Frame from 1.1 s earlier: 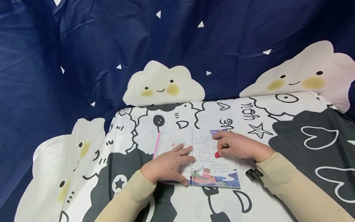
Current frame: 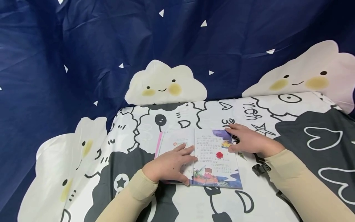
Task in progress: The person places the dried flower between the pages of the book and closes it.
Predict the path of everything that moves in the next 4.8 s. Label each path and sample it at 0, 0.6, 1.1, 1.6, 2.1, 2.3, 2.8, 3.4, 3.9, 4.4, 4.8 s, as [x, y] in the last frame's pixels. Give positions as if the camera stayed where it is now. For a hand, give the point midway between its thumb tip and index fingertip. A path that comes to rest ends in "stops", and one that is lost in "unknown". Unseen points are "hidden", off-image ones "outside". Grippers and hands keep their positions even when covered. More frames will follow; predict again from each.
red dried flower: [220, 155] [220, 155] [220, 155] [207, 152] hidden hidden hidden hidden hidden hidden hidden
right hand: [230, 138] [231, 143] [232, 140] [229, 133] [211, 148] [209, 155] [217, 157] [242, 144] [244, 151] [245, 153] [243, 150]

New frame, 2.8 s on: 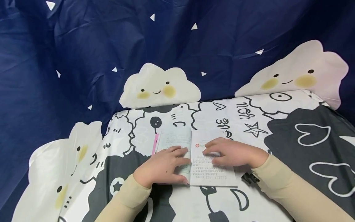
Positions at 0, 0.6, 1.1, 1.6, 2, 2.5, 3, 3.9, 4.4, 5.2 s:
green dried sprig: [236, 154] [236, 154] [236, 154] [237, 154] [234, 154] [214, 154] [215, 156] [215, 156] [215, 156] hidden
pink children's book: [193, 157] [193, 157] [193, 157] [193, 157] [193, 157] [193, 157] [193, 157] [195, 154] [202, 153] [211, 155]
right hand: [212, 157] [236, 143] [238, 150] [239, 151] [237, 148] [220, 148] [219, 145] [222, 141] [222, 141] [225, 132]

